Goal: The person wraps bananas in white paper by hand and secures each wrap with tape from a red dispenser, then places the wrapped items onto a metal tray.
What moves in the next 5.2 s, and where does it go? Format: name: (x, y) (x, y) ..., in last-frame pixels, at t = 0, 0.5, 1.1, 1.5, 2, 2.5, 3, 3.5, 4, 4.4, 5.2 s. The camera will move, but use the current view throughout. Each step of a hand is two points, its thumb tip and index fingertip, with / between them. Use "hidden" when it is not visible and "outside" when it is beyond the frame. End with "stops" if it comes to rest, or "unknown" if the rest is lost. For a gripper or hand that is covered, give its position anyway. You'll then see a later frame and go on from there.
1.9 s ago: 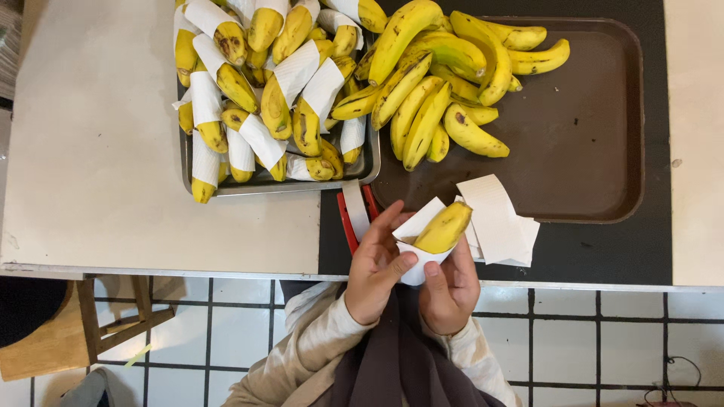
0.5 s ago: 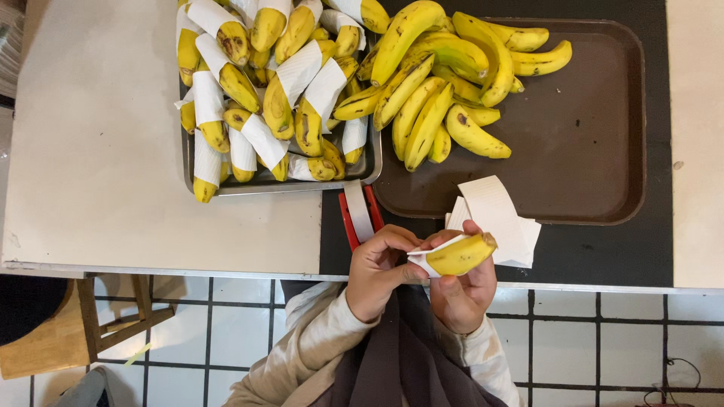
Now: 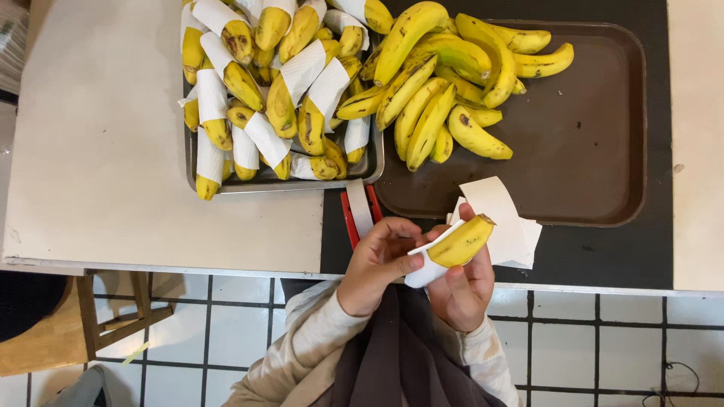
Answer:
small yellow banana: (452, 249) (436, 252) (437, 272) (433, 273) (430, 275) (358, 231) (288, 251) (324, 271) (330, 274) (313, 277) (342, 263)
white paper napkin: (428, 263) (420, 266) (422, 298) (420, 302) (417, 304) (370, 252) (310, 256) (336, 279) (342, 280) (330, 281) (348, 278)
red tape dispenser: (362, 217) (362, 217) (362, 217) (362, 217) (362, 217) (362, 217) (362, 217) (340, 236) (358, 240) (365, 242) (350, 230)
left hand: (429, 265)/(421, 240) (421, 279)/(434, 241) (417, 291)/(435, 285) (415, 294)/(419, 291) (417, 296)/(439, 291) (370, 254)/(375, 219) (304, 262)/(298, 237) (341, 282)/(329, 262) (346, 282)/(335, 261) (331, 282)/(322, 259) (370, 285)/(355, 260)
right hand: (457, 271)/(467, 215) (453, 274)/(435, 221) (461, 299)/(445, 241) (460, 297)/(442, 239) (455, 290)/(432, 238) (406, 259)/(407, 225) (373, 290)/(375, 268) (377, 285)/(380, 294) (387, 306)/(392, 313) (392, 297)/(400, 305) (379, 304)/(403, 246)

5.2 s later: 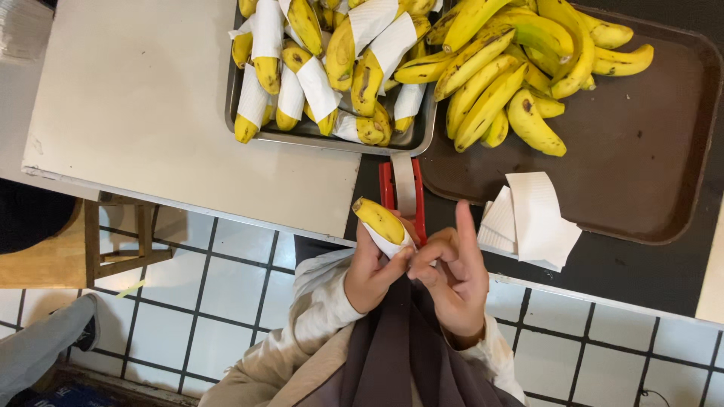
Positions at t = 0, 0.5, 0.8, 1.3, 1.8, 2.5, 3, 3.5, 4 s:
small yellow banana: (385, 227) (389, 225) (396, 232) (398, 231) (388, 225) (395, 227) (395, 225) (383, 210) (272, 104)
white paper napkin: (389, 243) (391, 242) (394, 246) (394, 243) (389, 241) (393, 231) (398, 241) (377, 212) (265, 98)
left hand: (411, 254)/(399, 227) (416, 256)/(400, 228) (416, 261)/(397, 227) (415, 262)/(398, 224) (411, 260)/(399, 219) (404, 256)/(403, 216) (377, 244)/(395, 213) (366, 235)/(394, 203) (303, 147)/(262, 118)
right hand: (422, 274)/(459, 218) (421, 255)/(461, 204) (419, 255)/(462, 199) (416, 250)/(444, 199) (408, 249)/(431, 206) (408, 249)/(414, 238) (382, 265)/(402, 217) (379, 307)/(389, 218) (519, 247)/(531, 225)

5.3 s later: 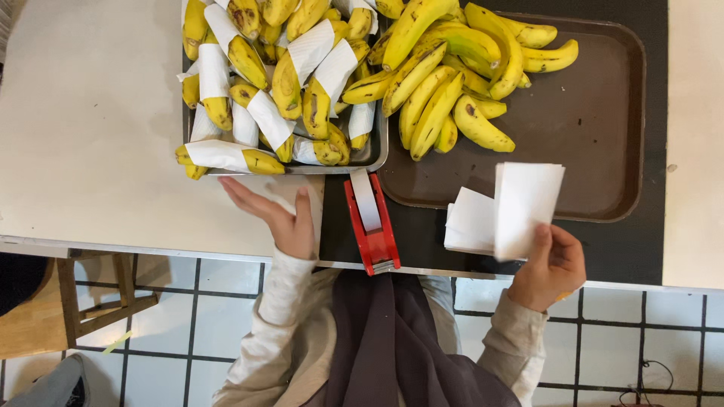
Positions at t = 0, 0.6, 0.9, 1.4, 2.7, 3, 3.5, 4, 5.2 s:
banana with dark bruise: (414, 78) (414, 78) (414, 78) (404, 77) (383, 224) (403, 224) (381, 225) (384, 227) (377, 229)
white paper napkin: (525, 209) (396, 218) (387, 216) (346, 216) (361, 259) (370, 254) (383, 234) (372, 233) (395, 224)
left hand: (304, 194)/(228, 181) (383, 245)/(380, 199) (384, 245)/(394, 212) (348, 240)/(357, 204) (333, 255)/(372, 231) (376, 265)/(397, 223) (375, 263)/(383, 221) (386, 278)/(372, 210) (358, 253)/(380, 204)
right hand: (543, 228)/(546, 233) (420, 231)/(419, 234) (412, 237)/(415, 232) (415, 114)/(400, 93) (393, 253)/(400, 207) (395, 256)/(422, 216) (385, 270)/(400, 226) (382, 268)/(400, 240) (376, 275)/(384, 258)

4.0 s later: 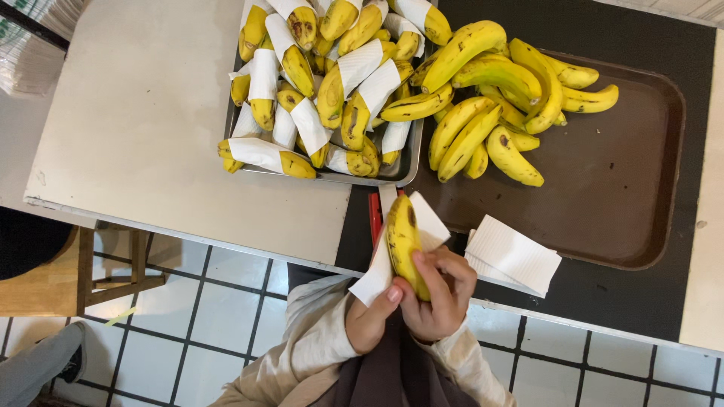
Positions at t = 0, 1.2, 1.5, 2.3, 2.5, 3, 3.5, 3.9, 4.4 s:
banana with dark bruise: (406, 245) (399, 247) (382, 236) (398, 252) (402, 251) (403, 251) (396, 251) (407, 258) (411, 250)
white paper napkin: (396, 251) (418, 245) (394, 248) (404, 251) (405, 253) (399, 254) (393, 251) (394, 259) (400, 249)
left hand: (406, 297)/(397, 228) (381, 268)/(405, 223) (372, 260)/(390, 217) (394, 276)/(394, 234) (400, 278)/(395, 234) (395, 266)/(394, 221) (378, 255)/(396, 218) (394, 274)/(389, 245) (391, 264)/(406, 251)
right hand: (399, 285)/(421, 261) (392, 291)/(403, 276) (409, 294)/(403, 264) (430, 260)/(428, 273) (427, 264)/(426, 277) (407, 273)/(416, 275) (393, 270)/(397, 254) (414, 265)/(414, 267) (416, 262)/(422, 259)

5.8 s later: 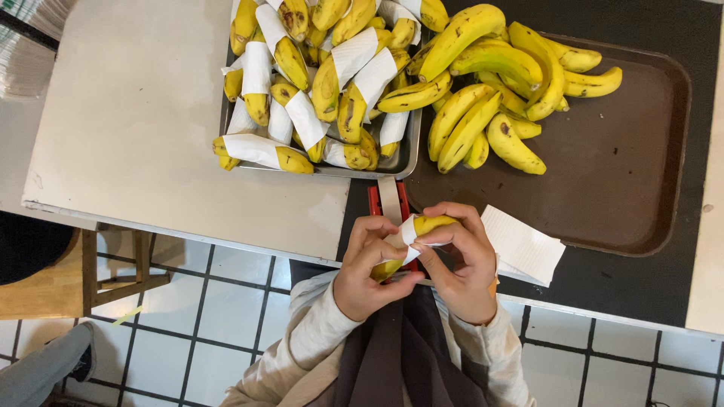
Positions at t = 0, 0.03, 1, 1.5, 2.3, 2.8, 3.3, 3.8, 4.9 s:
banana with dark bruise: (409, 241) (409, 241) (412, 241) (407, 272) (345, 243) (369, 258) (365, 254) (353, 251) (404, 230)
white paper napkin: (404, 240) (404, 240) (409, 243) (404, 275) (343, 249) (368, 263) (364, 261) (351, 259) (402, 240)
red tape dispenser: (389, 207) (389, 207) (389, 207) (389, 207) (389, 207) (373, 223) (375, 220) (389, 228) (393, 219)
left hand: (417, 275)/(403, 261) (418, 275)/(402, 260) (401, 249)/(385, 246) (403, 284)/(424, 251) (345, 263)/(352, 246) (369, 278)/(370, 254) (367, 276)/(369, 248) (355, 271)/(356, 250) (406, 258)/(411, 234)
right hand: (417, 249)/(422, 246) (417, 249)/(421, 246) (408, 245)/(421, 235) (404, 274)/(419, 244) (407, 272)/(413, 259) (405, 276)/(397, 276) (408, 302)/(410, 315) (405, 289)/(408, 297) (421, 276)/(453, 233)

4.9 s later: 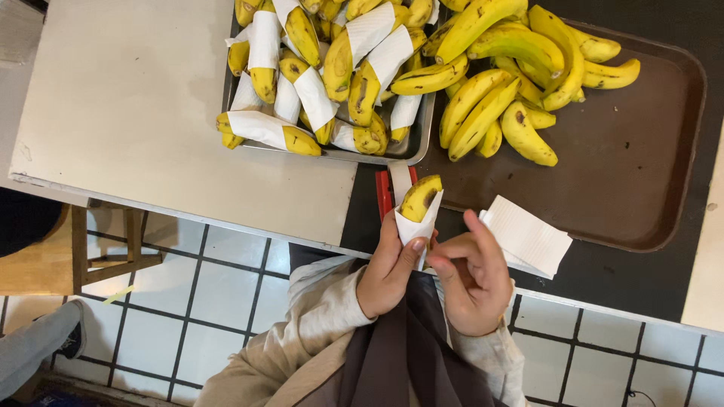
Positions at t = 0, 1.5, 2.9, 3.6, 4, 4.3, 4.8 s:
spotted yellow banana: (430, 78) (430, 78) (430, 78) (430, 78) (439, 80) (434, 91) (413, 176)
white paper napkin: (526, 235) (526, 235) (526, 235) (522, 226) (518, 225) (515, 226) (562, 215)
left hand: (420, 246)/(424, 222) (416, 245)/(421, 209) outside (440, 122)/(453, 94) (435, 101)/(442, 69) (440, 110)/(437, 78) (406, 178)/(419, 163)
right hand: (436, 265)/(472, 221) (422, 237)/(458, 228) (527, 238)/(543, 225) (514, 236)/(542, 214) (521, 230)/(546, 211) (531, 226)/(534, 223) (605, 239)/(610, 242)

